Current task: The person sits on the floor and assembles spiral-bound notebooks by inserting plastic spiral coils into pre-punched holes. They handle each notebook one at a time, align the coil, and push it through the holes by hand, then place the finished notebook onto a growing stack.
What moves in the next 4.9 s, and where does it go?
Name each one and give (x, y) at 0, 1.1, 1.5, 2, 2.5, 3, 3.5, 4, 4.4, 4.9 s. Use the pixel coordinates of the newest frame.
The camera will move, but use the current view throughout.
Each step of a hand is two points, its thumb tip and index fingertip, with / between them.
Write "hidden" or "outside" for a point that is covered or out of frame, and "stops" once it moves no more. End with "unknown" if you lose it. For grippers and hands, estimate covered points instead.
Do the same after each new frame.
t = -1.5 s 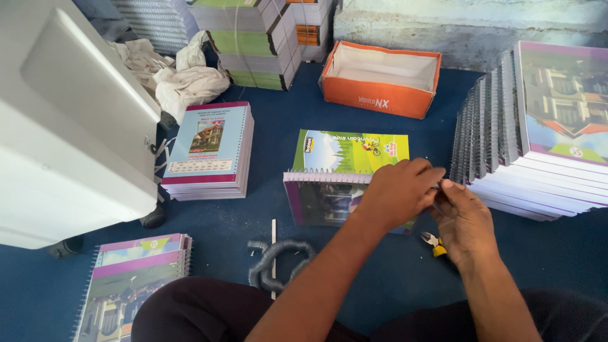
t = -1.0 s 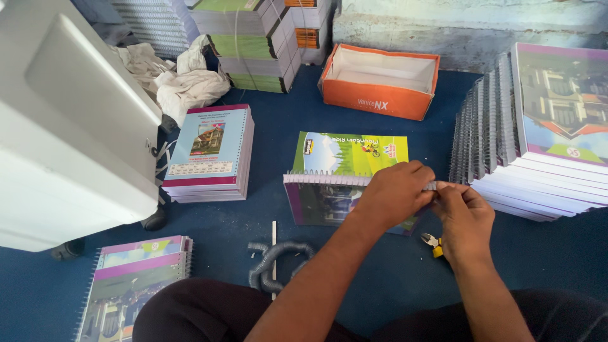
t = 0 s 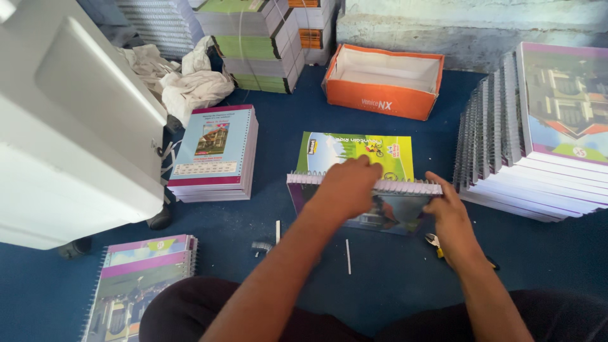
purple spiral notebook with house cover: (364, 202) (403, 165) (400, 157) (392, 166) (403, 196) (383, 213) (347, 209) stops
left hand: (375, 204)/(374, 177) (384, 149)/(379, 131) (388, 137)/(376, 122) (402, 134)/(381, 126) (374, 154)/(404, 125) (349, 192)/(348, 169) (338, 202)/(337, 188) (357, 205)/(351, 194) (411, 206)/(412, 174) (420, 198)/(420, 180)
right hand: (430, 206)/(426, 176) (480, 183)/(462, 200) (448, 181)/(421, 192) (431, 185)/(407, 181) (421, 193)/(399, 201) (410, 203)/(384, 217) (402, 216)/(401, 197) (400, 206)/(405, 188) (405, 205)/(405, 192) (429, 196)/(422, 189)

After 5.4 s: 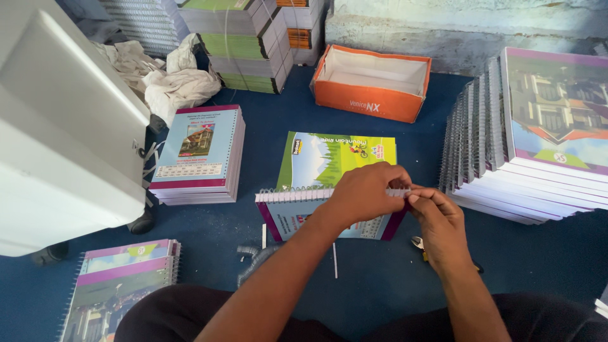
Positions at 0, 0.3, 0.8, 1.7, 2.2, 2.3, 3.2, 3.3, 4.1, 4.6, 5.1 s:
purple spiral notebook with house cover: (333, 212) (332, 212) (331, 211) (335, 209) (335, 211) (335, 211) (338, 211) (339, 212) (346, 208) stops
left hand: (406, 202)/(404, 186) (403, 202)/(404, 187) (404, 197)/(399, 186) (405, 200)/(407, 185) (404, 204)/(402, 188) (404, 204)/(402, 187) (286, 202)/(263, 144) (272, 206)/(241, 155) (293, 202)/(286, 186) (296, 208)/(293, 191) (300, 209)/(296, 193)
right hand: (414, 198)/(408, 194) (414, 196)/(410, 199) (412, 196)/(407, 199) (420, 187)/(417, 191) (419, 189)/(417, 194) (419, 189)/(418, 194) (394, 207)/(404, 181) (397, 207)/(406, 181) (401, 205)/(411, 186) (394, 211)/(431, 173) (350, 208)/(342, 168)

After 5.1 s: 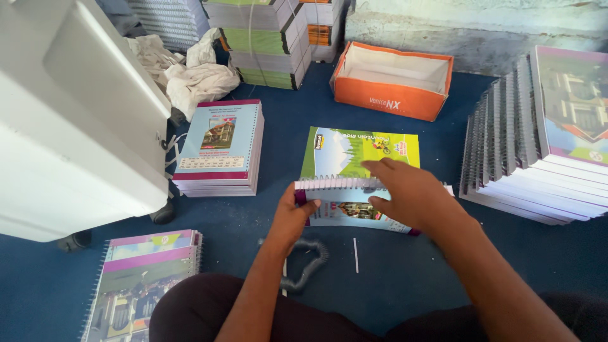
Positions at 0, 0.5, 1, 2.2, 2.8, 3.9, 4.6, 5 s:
purple spiral notebook with house cover: (369, 203) (372, 206) (397, 167) (404, 159) (396, 183) outside outside outside
left hand: (320, 202)/(316, 186) (319, 236)/(286, 222) (404, 154)/(370, 143) (374, 100)/(369, 111) (349, 170)/(327, 139) (547, 57)/(539, 59) (559, 96)/(544, 100) (546, 94)/(532, 91)
right hand: (374, 201)/(366, 161) (374, 200)/(368, 179) (410, 159)/(418, 141) (435, 167)/(408, 171) (435, 175)/(433, 160) outside outside outside

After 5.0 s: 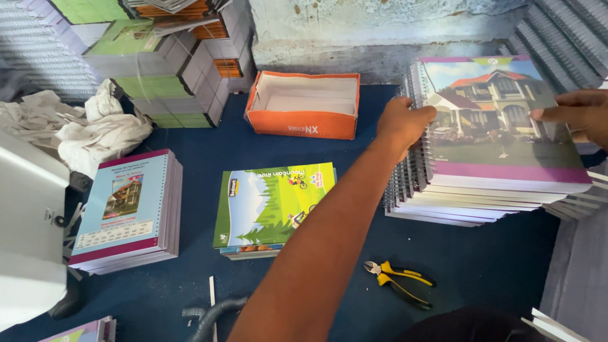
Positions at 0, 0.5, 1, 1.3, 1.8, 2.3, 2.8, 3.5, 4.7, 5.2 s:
purple spiral notebook with house cover: (499, 121) (503, 120) (454, 128) stops
left hand: (433, 114)/(424, 110) (439, 118)/(412, 103) (395, 134)/(384, 127) (297, 191)/(299, 181) (246, 246)/(247, 236) (259, 246)/(257, 235) (178, 231)/(185, 221) outside outside outside
right hand: (536, 116)/(558, 106) (538, 122)/(558, 109) (531, 92)/(535, 107) (411, 137)/(428, 115) (310, 250)/(309, 233) (301, 254)/(298, 237) (302, 255)/(298, 238) (309, 257)/(307, 241) (319, 257)/(320, 239) (321, 257)/(322, 236)

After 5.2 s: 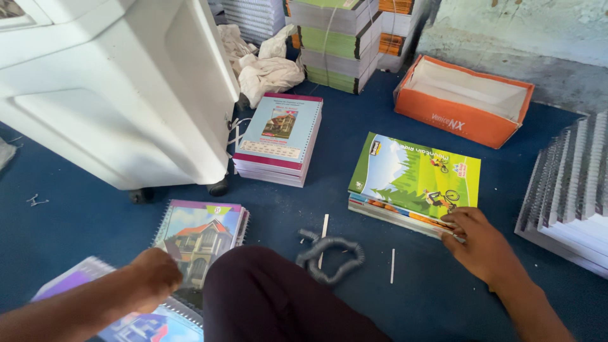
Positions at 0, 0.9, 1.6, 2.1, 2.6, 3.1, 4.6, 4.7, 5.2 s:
purple spiral notebook with house cover: (114, 314) (101, 280) (381, 211) (436, 212) (431, 205) (427, 200) (441, 204) (442, 204) (446, 207)
left hand: (142, 304)/(152, 293) (92, 267)/(109, 246) (338, 192)/(341, 184) (401, 202)/(407, 197) (357, 199)/(340, 154) (366, 192)/(361, 177) (499, 220)/(505, 202) stops
right hand: (441, 237)/(445, 220) (442, 238)/(444, 222) (441, 245)/(461, 194) (464, 229)/(473, 215) (457, 228)/(466, 217) (465, 222)/(474, 212) (504, 216)/(493, 215) (498, 217)/(489, 215) (499, 219)/(492, 214)

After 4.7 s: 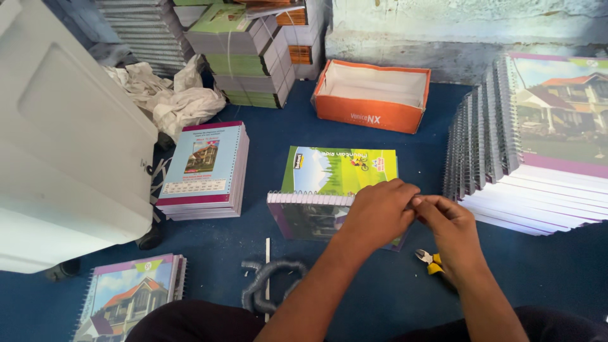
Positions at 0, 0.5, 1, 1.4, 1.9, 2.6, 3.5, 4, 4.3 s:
left hand: (416, 208)/(417, 193) (413, 208)/(416, 193) (416, 206)/(411, 195) (411, 213)/(415, 190) (403, 211)/(409, 187) (279, 194)/(279, 163) (410, 208)/(415, 188) (414, 210)/(412, 196) (415, 208)/(411, 195)
right hand: (420, 204)/(413, 203) (420, 206)/(414, 203) (421, 201)/(412, 203) (426, 202)/(418, 202) (422, 215)/(413, 198) (407, 218)/(405, 205) (418, 202)/(411, 203) (421, 202)/(413, 202) (423, 202)/(412, 203)

